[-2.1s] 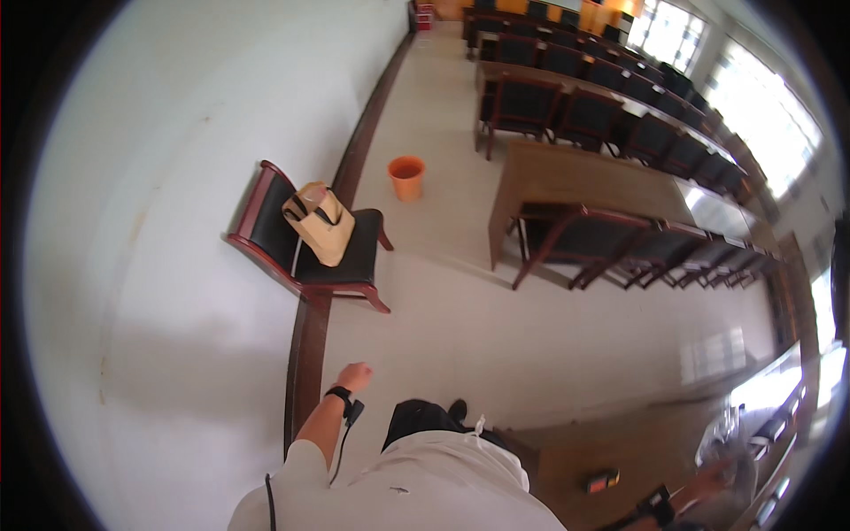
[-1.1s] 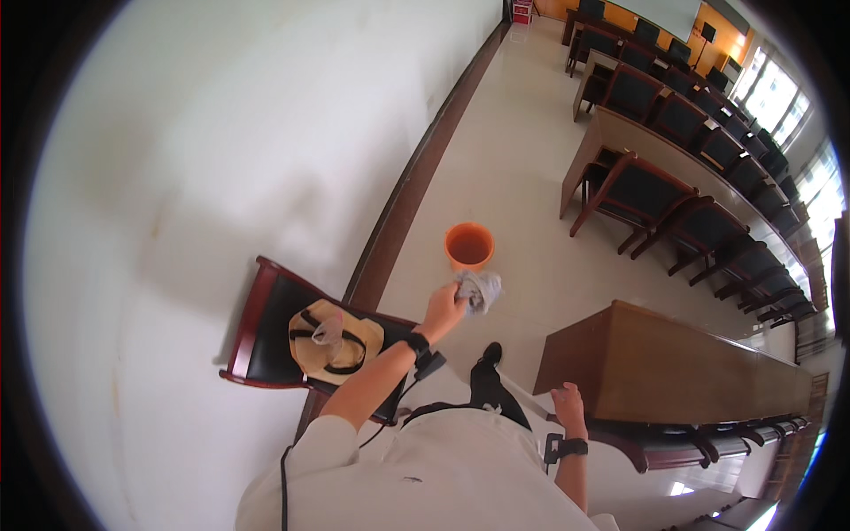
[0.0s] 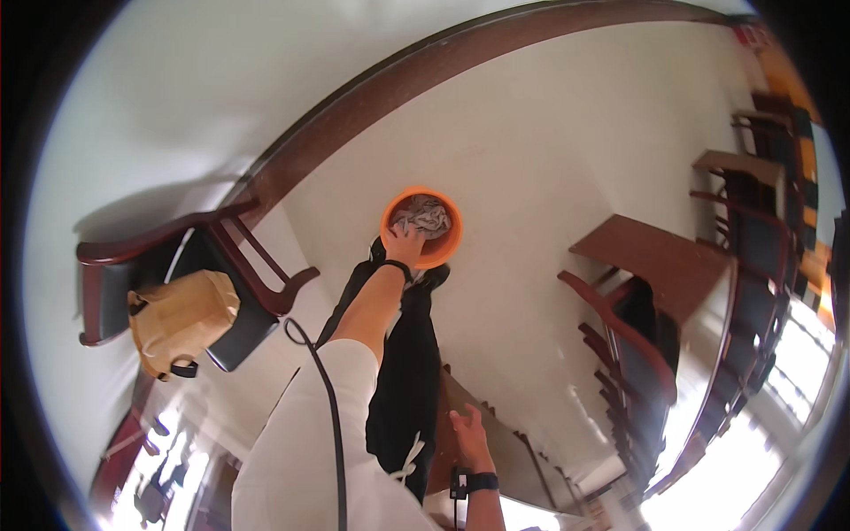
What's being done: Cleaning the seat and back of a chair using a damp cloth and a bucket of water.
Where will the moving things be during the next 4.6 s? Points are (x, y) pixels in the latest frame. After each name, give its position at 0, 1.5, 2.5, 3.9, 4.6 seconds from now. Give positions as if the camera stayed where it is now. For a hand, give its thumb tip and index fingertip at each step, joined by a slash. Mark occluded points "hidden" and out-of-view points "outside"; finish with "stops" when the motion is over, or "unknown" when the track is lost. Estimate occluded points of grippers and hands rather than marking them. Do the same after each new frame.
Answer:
gray cleaning cloth: (424, 216) (456, 257) (438, 245) (436, 251) (444, 264)
left hand: (420, 251)/(423, 230) (452, 259)/(452, 242) (427, 231)/(436, 234) (434, 238)/(442, 249) (434, 239)/(443, 244)
right hand: (458, 413)/(473, 405) (469, 232)/(468, 222) (427, 235)/(435, 236) (432, 237)/(438, 242) (465, 250)/(470, 240)

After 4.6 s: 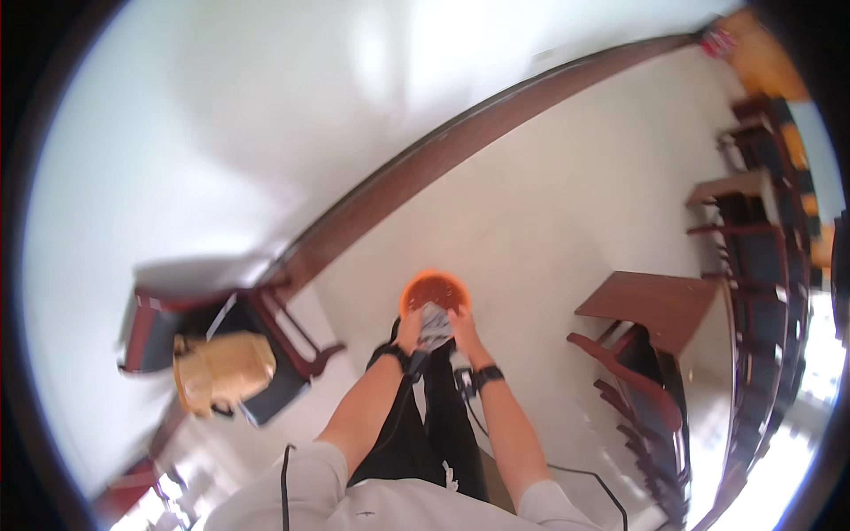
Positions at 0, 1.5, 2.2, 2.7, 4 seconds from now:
gray cleaning cloth: (433, 325) outside outside outside outside
left hand: (422, 305)/(431, 309) outside outside outside outside
right hand: (448, 310)/(453, 302) (280, 481)/(282, 478) (230, 462)/(230, 458) (215, 512)/(215, 508) outside

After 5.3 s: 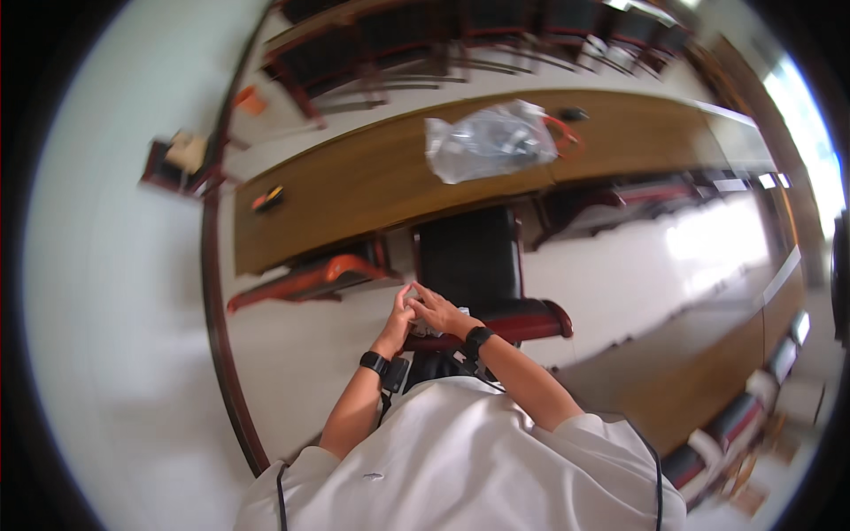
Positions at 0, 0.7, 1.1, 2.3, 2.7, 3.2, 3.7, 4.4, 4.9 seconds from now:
gray cleaning cloth: (436, 323) (524, 299) (429, 333) (477, 320) (518, 313) (434, 335) (523, 342) (478, 346) (493, 340)
left hand: (416, 304)/(412, 284) (394, 320)/(389, 326) (399, 336)/(401, 341) (405, 317)/(402, 319) (402, 313)/(399, 316) (405, 318)/(404, 322) (407, 346)/(403, 345) (406, 379)/(403, 376) (394, 389)/(394, 394)
right hand: (411, 313)/(408, 289) (516, 296)/(524, 283) (428, 349)/(432, 328) (493, 334)/(487, 310) (523, 326)/(520, 305) (440, 348)/(433, 323) (528, 362)/(528, 331) (478, 335)/(491, 326) (476, 335)/(487, 335)

